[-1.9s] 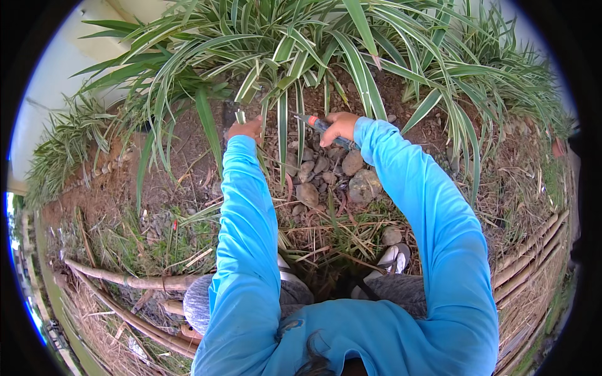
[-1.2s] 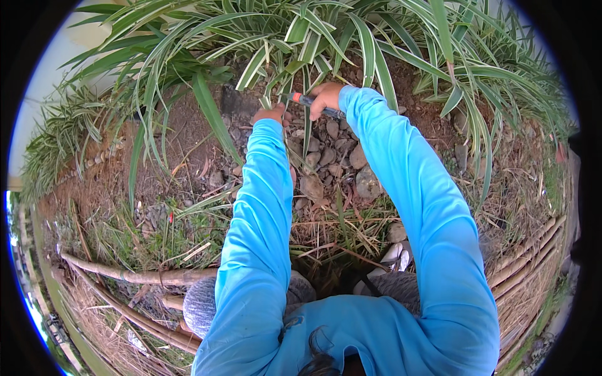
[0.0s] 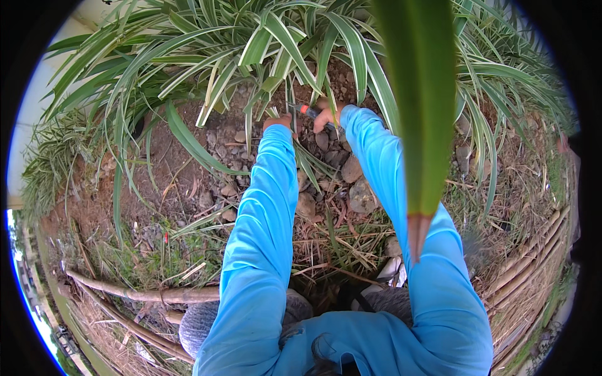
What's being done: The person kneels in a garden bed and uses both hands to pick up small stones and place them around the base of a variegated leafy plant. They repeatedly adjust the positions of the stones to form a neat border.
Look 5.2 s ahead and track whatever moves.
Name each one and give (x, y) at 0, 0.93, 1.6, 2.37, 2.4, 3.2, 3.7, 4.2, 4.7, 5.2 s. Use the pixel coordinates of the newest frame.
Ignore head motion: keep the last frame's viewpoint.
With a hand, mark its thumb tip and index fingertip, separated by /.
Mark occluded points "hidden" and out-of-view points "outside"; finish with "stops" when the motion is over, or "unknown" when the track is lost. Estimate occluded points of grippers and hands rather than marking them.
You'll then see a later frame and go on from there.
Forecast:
teal pruning shears with orange button: (310, 113) (307, 110) (306, 115) (305, 120) (305, 120) (478, 145) (425, 133) (356, 122) (384, 119) (348, 108)
bunch of variegated leaves: hidden hidden hidden hidden hidden (285, 189) (337, 173) (369, 163) (362, 184) (339, 186)
left hand: (287, 111)/(292, 118) (251, 110)/(240, 113) (261, 117)/(256, 122) (235, 119)/(232, 123) (233, 123)/(228, 127) (286, 143)/(288, 141) (329, 30)/(300, 40) (348, 67)/(315, 71) (319, 96)/(322, 101) (309, 100)/(308, 107)
right hand: (316, 131)/(320, 119) (306, 123)/(313, 115) (280, 95)/(285, 97) (291, 121)/(302, 119) (294, 126)/(306, 122) (469, 201)/(461, 130) (419, 164)/(421, 135) (365, 153)/(365, 127) (387, 148)/(365, 113) (354, 137)/(333, 112)

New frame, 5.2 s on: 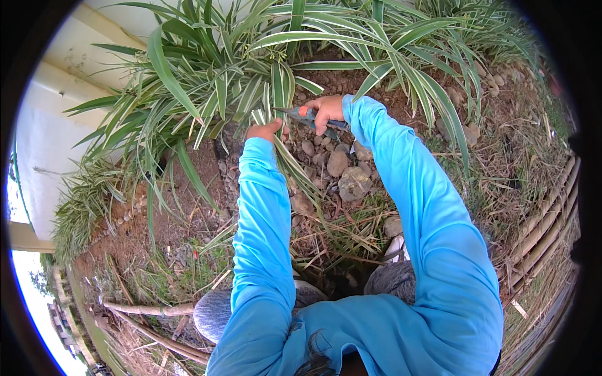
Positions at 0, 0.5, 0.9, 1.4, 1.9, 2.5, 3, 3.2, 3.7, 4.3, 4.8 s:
teal pruning shears with orange button: (309, 115) (310, 126) (307, 120) (395, 167) (407, 188) (400, 192) (383, 188) (379, 194) (378, 196) (389, 189) (389, 200)
bunch of variegated leaves: (290, 164) (288, 174) (290, 175) (154, 191) (199, 279) (170, 302) (172, 294) stops
left hand: (279, 117)/(282, 123) (283, 131)/(281, 143) (289, 128)/(288, 143) (155, 125)/(153, 142) (195, 249)/(195, 253) (195, 276)/(190, 271) (197, 218)/(195, 221) (242, 204)/(235, 197) (213, 179)/(210, 169) (169, 198)/(167, 184) (138, 203)/(134, 190)
right hand: (318, 134)/(302, 121) (319, 141)/(309, 130) (316, 139)/(307, 126) (403, 186)/(393, 170) (418, 204)/(410, 187) (411, 209)/(408, 192) (390, 205)/(387, 184) (386, 212)/(381, 190) (386, 214)/(379, 191) (398, 206)/(391, 182) (401, 213)/(391, 190)

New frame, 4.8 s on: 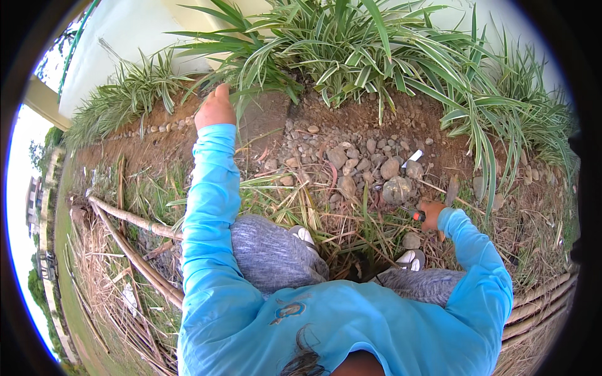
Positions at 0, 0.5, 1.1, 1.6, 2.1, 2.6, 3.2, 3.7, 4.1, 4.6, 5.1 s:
teal pruning shears with orange button: (418, 216) (418, 218) (417, 220) (418, 224) (418, 225) (412, 216) (309, 138) (278, 114) (273, 109) (305, 127) (340, 149)
broad green leaf cuttings: hidden hidden hidden hidden hidden hidden hidden (263, 99) (259, 99) (240, 133) (209, 207)
left hand: (222, 100)/(225, 88) (183, 113)/(183, 106) (302, 144)/(290, 144) (272, 141)/(269, 142) (256, 133)/(256, 133) (257, 113)/(257, 108) (255, 94)/(243, 86) (264, 103)/(253, 94) (256, 102)/(251, 92) (236, 116)/(231, 113) (195, 181)/(190, 181)
right hand: (423, 230)/(422, 210) (424, 232)/(422, 213) (423, 235)/(423, 218) (424, 237)/(424, 220) (424, 238)/(424, 221) (417, 228)/(418, 211) (307, 149)/(310, 140) (266, 119)/(272, 115) (262, 111)/(268, 111) (281, 126)/(284, 125) (336, 156)/(339, 149)

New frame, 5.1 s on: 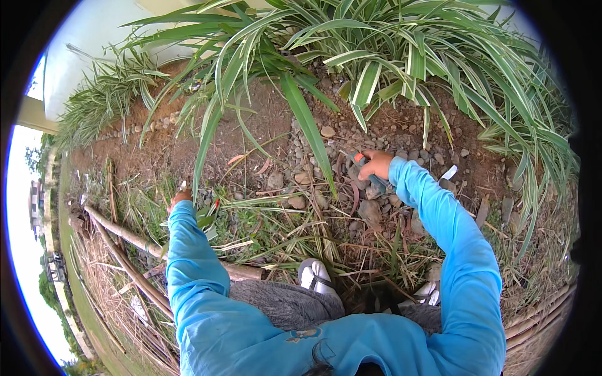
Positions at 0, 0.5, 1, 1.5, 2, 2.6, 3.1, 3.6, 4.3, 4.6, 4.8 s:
teal pruning shears with orange button: (364, 164) (360, 144) (280, 131) (277, 115) (284, 108) (381, 225) (411, 233) (384, 266) stops
broad green leaf cuttings: (207, 218) (206, 235) hidden hidden hidden hidden hidden hidden hidden hidden hidden
handful of dry leaf scraps: hidden hidden hidden hidden hidden hidden hidden hidden hidden (328, 206) (341, 197)
left hand: (188, 195)/(182, 194) (172, 119)/(179, 111) (234, 102)/(228, 85) (236, 120)/(238, 121) (241, 132)/(239, 121) (221, 189)/(218, 179) (288, 201)/(287, 193) (296, 194)/(301, 187) (335, 195)/(338, 172) (329, 194)/(332, 186) (328, 198)/(330, 192)
right hand: (360, 178)/(361, 161) (354, 160)/(345, 146) (262, 135)/(271, 139) (261, 122)/(271, 125) (265, 115)/(277, 117) (377, 248)/(381, 225) (404, 252)/(411, 236) (387, 280)/(394, 257) stops

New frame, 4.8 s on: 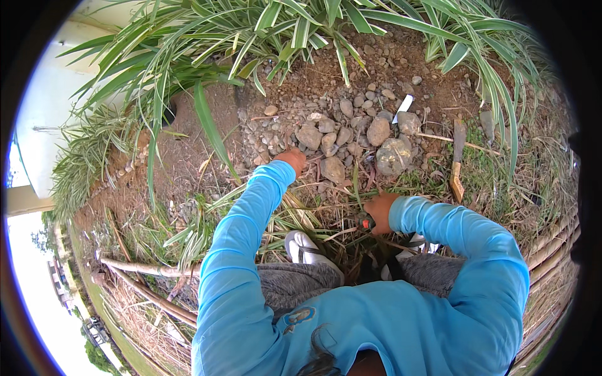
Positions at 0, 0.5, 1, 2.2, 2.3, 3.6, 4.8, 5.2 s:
teal pruning shears with orange button: (367, 223) (394, 206) (400, 225) (406, 216) stops
large knife with wooden handle: (457, 159) (457, 159) (457, 159) (468, 154) (469, 152) (370, 74) (381, 69) (384, 66)
handful of dry leaf scraps: (307, 165) (280, 174) (232, 232) hidden hidden hidden hidden hidden
left hand: (294, 171)/(295, 165) (277, 168)/(272, 165) (237, 243)/(228, 239) (265, 190)/(261, 174) (264, 191)/(260, 175) (276, 198)/(263, 174) (275, 193)/(262, 175) (274, 192)/(262, 174)
right hand: (376, 232)/(373, 210) (404, 219)/(402, 193) (408, 236)/(405, 213) (460, 179)/(471, 169) (462, 176)/(474, 167) (379, 95)/(378, 89) (393, 81)/(391, 78) (394, 79)/(392, 75)

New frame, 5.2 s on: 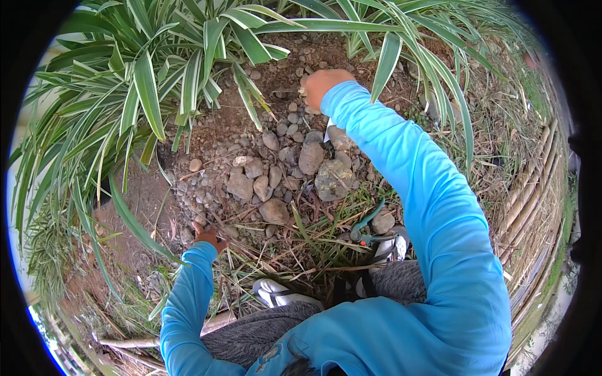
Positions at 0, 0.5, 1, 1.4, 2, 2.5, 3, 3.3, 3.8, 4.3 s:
large knife with wooden handle: (297, 91) (313, 70) (307, 67) (312, 85) (302, 87) (288, 83) (273, 87) (256, 75) (269, 86) (282, 97)
right hand: (315, 94)/(311, 88) (322, 79)/(323, 68) (321, 75)/(321, 66) (331, 85)/(331, 80) (322, 85)/(320, 79) (306, 80)/(304, 76) (289, 85)/(285, 80) (273, 83)/(272, 79) (269, 100)/(269, 94) (295, 97)/(295, 90)

